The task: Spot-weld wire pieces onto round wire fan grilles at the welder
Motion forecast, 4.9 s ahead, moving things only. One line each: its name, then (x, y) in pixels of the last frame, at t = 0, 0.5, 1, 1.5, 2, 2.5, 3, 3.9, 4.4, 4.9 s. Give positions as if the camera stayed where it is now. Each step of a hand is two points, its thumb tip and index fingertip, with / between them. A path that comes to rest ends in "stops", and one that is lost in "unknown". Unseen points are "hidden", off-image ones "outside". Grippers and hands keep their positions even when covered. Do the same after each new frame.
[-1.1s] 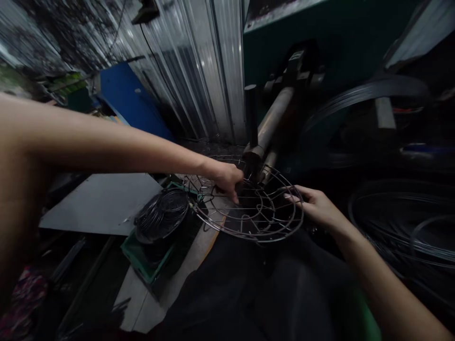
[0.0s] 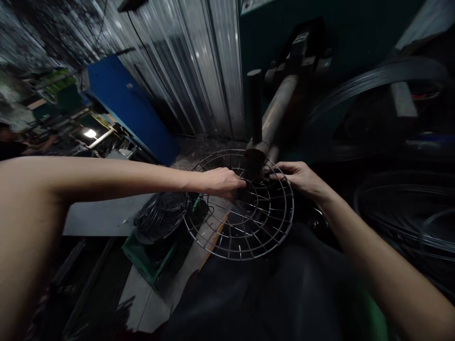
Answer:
round wire fan grille: (239, 204) (240, 203) (242, 202) (242, 202) (240, 201) (239, 199) (236, 218) (228, 273) (249, 254) (256, 269)
left hand: (233, 200)/(238, 191) (233, 201)/(239, 191) (234, 202)/(241, 190) (236, 200)/(243, 191) (236, 202)/(240, 191) (233, 200)/(237, 189) (232, 217)/(237, 209) (239, 275)/(242, 281) (229, 262)/(240, 260) (251, 268)/(253, 266)
right hand: (270, 177)/(266, 174) (266, 176)/(269, 173) (265, 176)/(270, 172) (265, 176)/(270, 172) (267, 176)/(270, 173) (288, 169)/(282, 165) (327, 204)/(319, 196) unknown

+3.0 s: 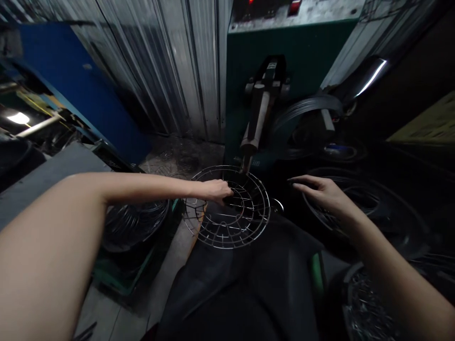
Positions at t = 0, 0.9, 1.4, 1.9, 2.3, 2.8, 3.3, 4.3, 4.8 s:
round wire fan grille: (226, 207) (225, 252) (245, 230) (250, 242) (242, 242) (232, 239) (226, 236) (219, 241) hidden
left hand: (222, 206)/(226, 199) (235, 251)/(237, 257) (232, 237)/(241, 234) (247, 240)/(248, 240) (244, 258)/(243, 260) (241, 264)/(240, 263) (233, 267)/(234, 267) (207, 214)/(211, 216) (183, 119)/(176, 115)

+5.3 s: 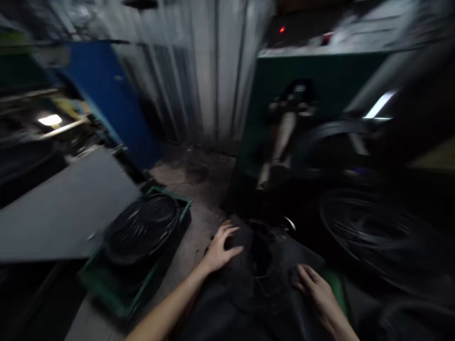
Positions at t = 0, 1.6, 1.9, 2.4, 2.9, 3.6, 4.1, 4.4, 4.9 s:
round spoked wire frame: (262, 252) (262, 252) (262, 264) (261, 264) (265, 270) (267, 276) (270, 259) (270, 254) (276, 251)
large wire ring: hidden (290, 271) (264, 269) (262, 266) (265, 271) (267, 276) (270, 259) (269, 254) (276, 251)
left hand: (241, 247)/(240, 229) (225, 219)/(236, 218) (229, 232)/(235, 226) (231, 234)/(237, 227) (234, 236)/(235, 233) (240, 237)/(238, 238) (236, 224)/(235, 228) (231, 226)/(232, 229) (229, 228)/(230, 230)

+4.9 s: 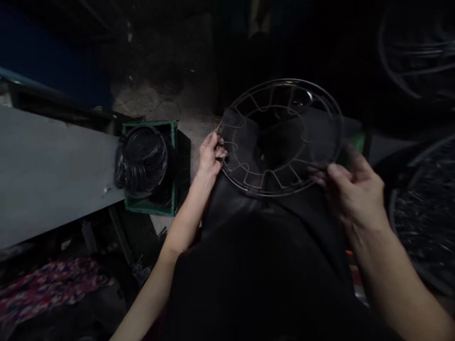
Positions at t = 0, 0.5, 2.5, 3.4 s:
round spoked wire frame: (280, 138) (253, 155) (254, 165) (289, 179)
large wire ring: (280, 138) (250, 155) (252, 165) (295, 178)
left hand: (214, 135)/(215, 137) (218, 140)/(220, 141) (216, 136)/(219, 143) (272, 115)/(260, 122)
right hand: (323, 166)/(339, 143) (310, 167)/(313, 157) unknown

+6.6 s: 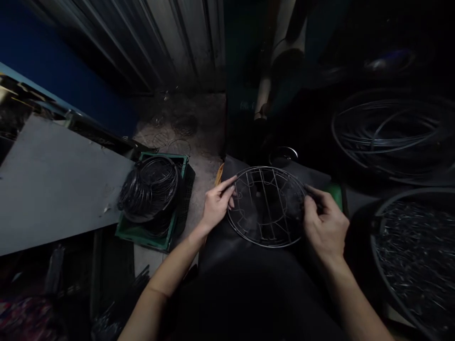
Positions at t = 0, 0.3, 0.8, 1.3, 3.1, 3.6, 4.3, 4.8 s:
round spoked wire frame: (268, 207) (264, 205) (265, 203) (266, 204) (273, 180) (277, 182) (278, 181) (276, 178)
wire ring with parallel bars: (268, 206) (264, 203) (265, 202) (266, 203) (274, 177) (278, 179) (278, 180) (277, 176)
small bent wire piece: hidden hidden hidden hidden hidden hidden (315, 200) (296, 173)
left hand: (235, 188)/(236, 176) (238, 176)/(244, 169) (243, 188)/(236, 168) unknown
right hand: (306, 195)/(303, 185) (301, 202)/(299, 189) (301, 208)/(300, 194) (293, 210)/(295, 205) unknown

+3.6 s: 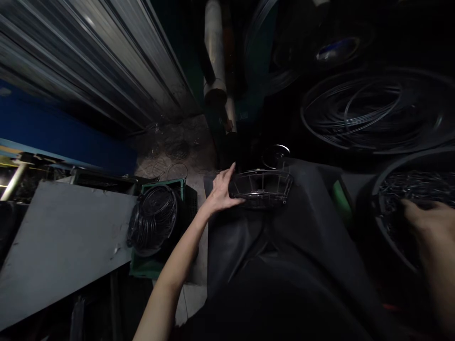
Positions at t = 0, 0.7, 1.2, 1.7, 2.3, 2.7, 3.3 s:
round spoked wire frame: (260, 188) (261, 187) (258, 185) (248, 175) (242, 158) (238, 148) (238, 141)
wire ring with parallel bars: (260, 185) (261, 185) (258, 183) (248, 173) (242, 157) (237, 146) (237, 140)
small bent wire piece: hidden (303, 197) (270, 177) (251, 165) (239, 164) (234, 152) (232, 145)
left hand: (246, 201)/(235, 163) (261, 192)/(261, 167) (253, 192)/(254, 169) (243, 183)/(242, 161) (235, 172)/(230, 153) (232, 163)/(226, 145) (230, 155)/(223, 138)
right hand: (398, 187)/(411, 194) (315, 199)/(311, 200) (269, 181)/(274, 183) (253, 170)/(256, 172) (242, 163)/(243, 162) (236, 153)/(237, 153) (234, 146)/(234, 145)

